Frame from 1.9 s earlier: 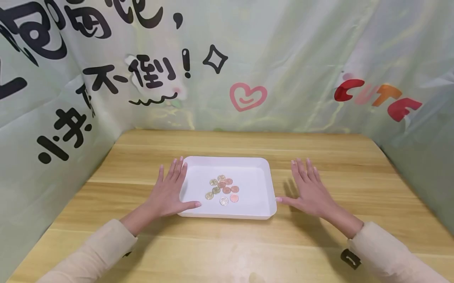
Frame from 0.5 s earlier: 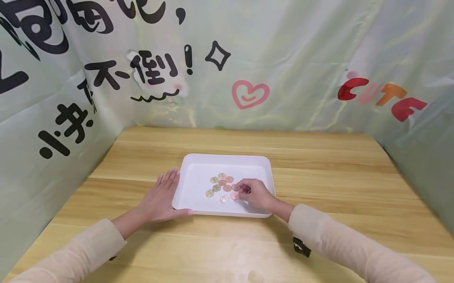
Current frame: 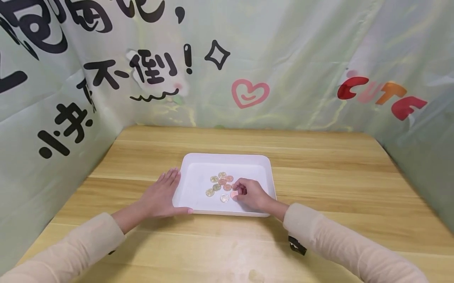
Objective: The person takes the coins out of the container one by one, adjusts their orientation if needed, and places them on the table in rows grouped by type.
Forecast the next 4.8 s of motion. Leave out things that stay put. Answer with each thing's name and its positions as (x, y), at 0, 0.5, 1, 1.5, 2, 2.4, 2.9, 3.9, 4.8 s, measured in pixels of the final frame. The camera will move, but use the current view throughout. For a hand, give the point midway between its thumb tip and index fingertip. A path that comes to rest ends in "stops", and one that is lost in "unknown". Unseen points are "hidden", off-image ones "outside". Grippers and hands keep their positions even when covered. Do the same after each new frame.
copper coin: (234, 195) (235, 194) (238, 191) (249, 179) (275, 173) (283, 180) stops
right hand: (239, 196) (239, 195) (244, 191) (255, 181) (284, 174) (291, 180) (292, 182) (281, 169) (230, 193)

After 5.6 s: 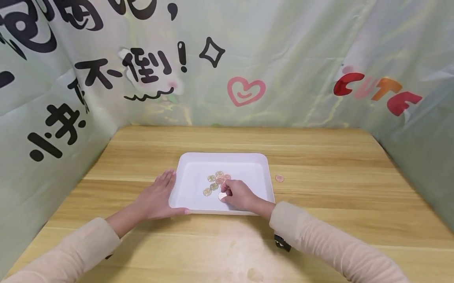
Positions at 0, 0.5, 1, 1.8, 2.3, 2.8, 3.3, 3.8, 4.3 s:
gold coin: (223, 197) (226, 195) (236, 184) (276, 183) (283, 195) stops
right hand: (225, 199) (231, 194) (243, 185) (284, 183) (292, 196) (292, 197) (291, 187) (269, 174) (244, 176)

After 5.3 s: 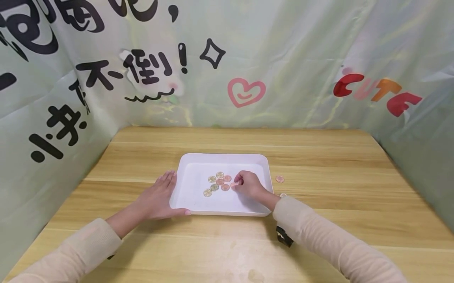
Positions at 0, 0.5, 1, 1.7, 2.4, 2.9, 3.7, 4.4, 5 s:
copper coin: (234, 186) (236, 185) (241, 180) (264, 175) (288, 177) (296, 180) stops
right hand: (238, 186) (242, 184) (248, 180) (272, 175) (297, 177) (305, 181) (306, 181) (286, 171) (242, 178)

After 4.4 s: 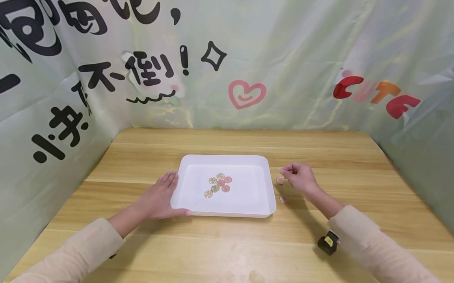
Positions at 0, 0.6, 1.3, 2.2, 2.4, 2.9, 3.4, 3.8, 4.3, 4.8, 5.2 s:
gold coin: (208, 194) (208, 194) (208, 194) (208, 195) (209, 195) (214, 192) (226, 186) (239, 183) (259, 183) (285, 189) (299, 194)
right hand: (286, 173) (243, 179) (215, 191) (211, 197) (212, 196) (220, 189) (233, 184) (246, 184) (267, 183) (293, 189) (306, 196)

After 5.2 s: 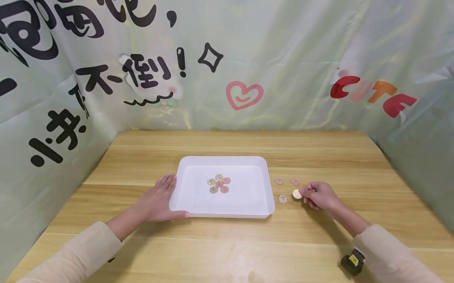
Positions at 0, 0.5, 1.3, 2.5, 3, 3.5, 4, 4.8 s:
copper coin: (224, 189) (224, 189) (224, 189) (224, 190) (227, 189) (238, 184) (269, 178) (308, 180)
right hand: (304, 195) (309, 201) (283, 181) (228, 190) (233, 189) (246, 184) (278, 179) (315, 181)

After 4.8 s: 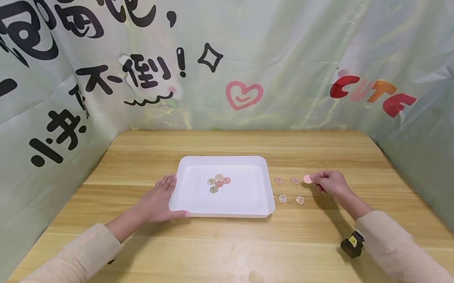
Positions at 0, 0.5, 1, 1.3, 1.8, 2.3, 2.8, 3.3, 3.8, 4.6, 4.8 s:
gold coin: (214, 189) (214, 189) (214, 189) (214, 189) (214, 189) (214, 189) (213, 189) (214, 190) (218, 189) (244, 182) (256, 182)
right hand: (315, 181) (318, 184) (316, 179) (302, 173) (269, 173) (230, 181) (216, 189) (218, 190) (224, 185) (252, 182) (264, 182)

